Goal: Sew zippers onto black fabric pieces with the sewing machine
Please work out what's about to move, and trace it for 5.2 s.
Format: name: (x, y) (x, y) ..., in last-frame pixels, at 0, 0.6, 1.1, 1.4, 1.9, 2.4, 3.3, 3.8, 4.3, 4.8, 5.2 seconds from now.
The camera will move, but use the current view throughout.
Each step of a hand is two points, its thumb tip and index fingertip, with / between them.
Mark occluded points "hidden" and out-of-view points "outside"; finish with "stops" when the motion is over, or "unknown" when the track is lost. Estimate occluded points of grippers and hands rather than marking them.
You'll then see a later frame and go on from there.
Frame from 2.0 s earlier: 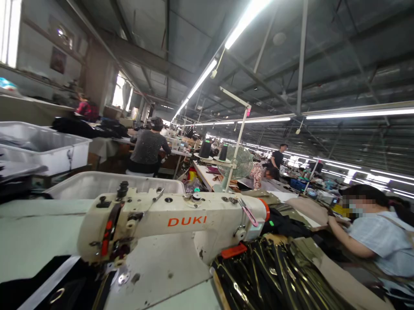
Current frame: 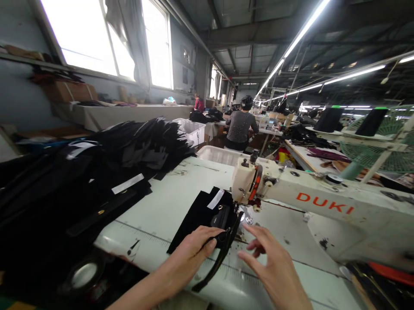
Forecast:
black fabric panel with leather trim: (204, 220) (204, 219) (205, 221) (204, 221) (206, 231) (210, 233) (209, 233) (207, 232) (208, 220) (209, 213) (209, 216)
black zipper with gold teeth: (221, 255) (226, 257) (239, 256) (247, 255) (241, 263) (241, 270) (242, 268) (240, 260) (238, 240) (238, 239) (238, 246)
left hand: (216, 241)/(227, 236) (215, 246)/(226, 240) (216, 247)/(228, 237) (216, 255)/(230, 240) (215, 281)/(239, 262) (230, 309)/(245, 269) (227, 305)/(244, 270) outside/(246, 272) (232, 259)/(241, 257) (226, 269)/(244, 242) (230, 277)/(244, 245)

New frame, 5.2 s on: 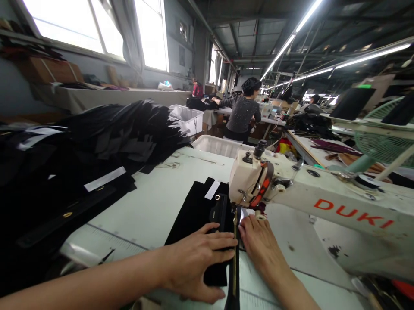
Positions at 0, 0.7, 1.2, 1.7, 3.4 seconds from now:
black fabric panel with leather trim: (201, 220) (202, 221) (200, 223) (203, 214) (205, 196)
black zipper with gold teeth: (235, 257) (236, 259) (235, 260) (235, 246) (234, 229)
left hand: (224, 302)/(242, 258) (227, 301)/(242, 265) (223, 302)/(239, 261) (225, 283)/(240, 247) (217, 238)/(234, 225)
right hand: (246, 228)/(240, 229) (245, 216)/(244, 221) (252, 220)/(246, 214) (245, 239)/(233, 222) (234, 241)/(231, 222)

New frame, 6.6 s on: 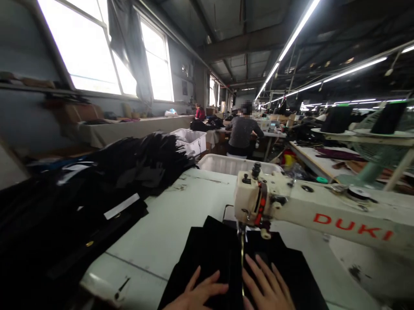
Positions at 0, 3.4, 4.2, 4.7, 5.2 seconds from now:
black fabric panel with leather trim: (286, 269) (285, 259) (287, 254) (292, 261) (302, 291)
black zipper with gold teeth: (243, 269) (247, 261) (247, 261) (247, 264) (252, 273)
plain black fabric panel: (204, 260) (208, 249) (209, 239) (206, 243) (208, 267)
left hand: outside (231, 277)/(248, 257) (236, 271)/(250, 241) (239, 275)/(251, 247) outside/(251, 308)
right hand: (247, 291)/(241, 267) (256, 275)/(245, 259) (256, 265)/(245, 243) (252, 259)/(245, 242) outside/(241, 300)

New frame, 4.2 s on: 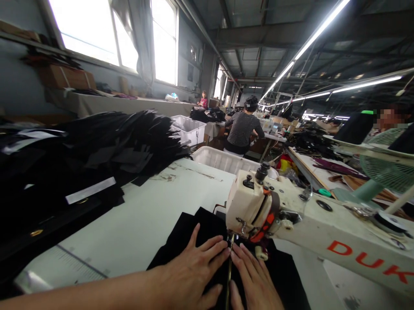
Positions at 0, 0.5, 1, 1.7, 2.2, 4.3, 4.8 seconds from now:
black fabric panel with leather trim: (277, 276) (283, 286) outside outside outside (278, 280) (279, 275)
black zipper with gold teeth: (229, 276) (228, 282) (233, 297) (234, 308) outside (230, 265) (232, 246)
plain black fabric panel: (188, 245) (183, 251) (179, 285) (181, 295) (181, 286) (189, 248) (197, 231)
left hand: (215, 290)/(237, 253) (218, 295)/(237, 262) outside outside outside outside outside/(230, 277)
right hand: (238, 279)/(229, 253) (235, 275)/(230, 253) outside outside unknown

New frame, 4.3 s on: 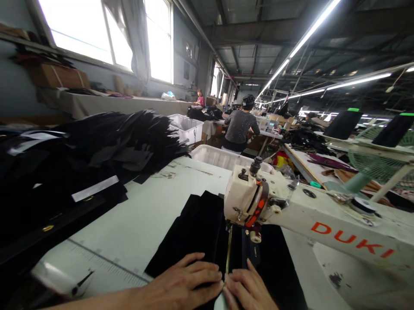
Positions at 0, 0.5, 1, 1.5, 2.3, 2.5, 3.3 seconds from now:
black fabric panel with leather trim: (270, 260) (271, 256) (273, 247) (274, 251) (274, 248) (275, 248) (272, 243)
black zipper with gold teeth: (228, 250) (229, 234) (230, 230) (230, 233) (229, 231) stops
plain black fabric panel: (191, 237) (197, 221) (202, 208) (202, 208) (201, 208) (201, 208) (202, 204)
left hand: outside/(229, 291) (203, 290)/(228, 259) (212, 260)/(232, 242) (209, 254)/(232, 242) (218, 241)/(229, 238) (216, 240)/(228, 236) (217, 244)/(231, 235)
right hand: (231, 281)/(224, 282) (233, 257)/(225, 258) (237, 241)/(229, 234) (236, 238)/(236, 232) (236, 240)/(229, 237) (234, 237)/(228, 238) (240, 241)/(230, 231)

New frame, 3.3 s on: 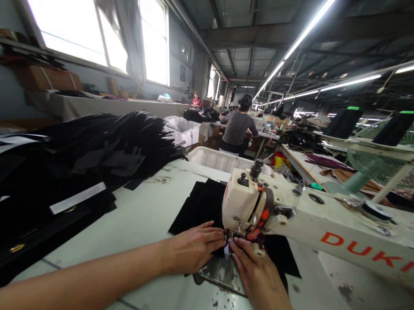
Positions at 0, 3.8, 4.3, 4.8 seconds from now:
black fabric panel with leather trim: (38, 237) hidden (146, 300) (146, 300)

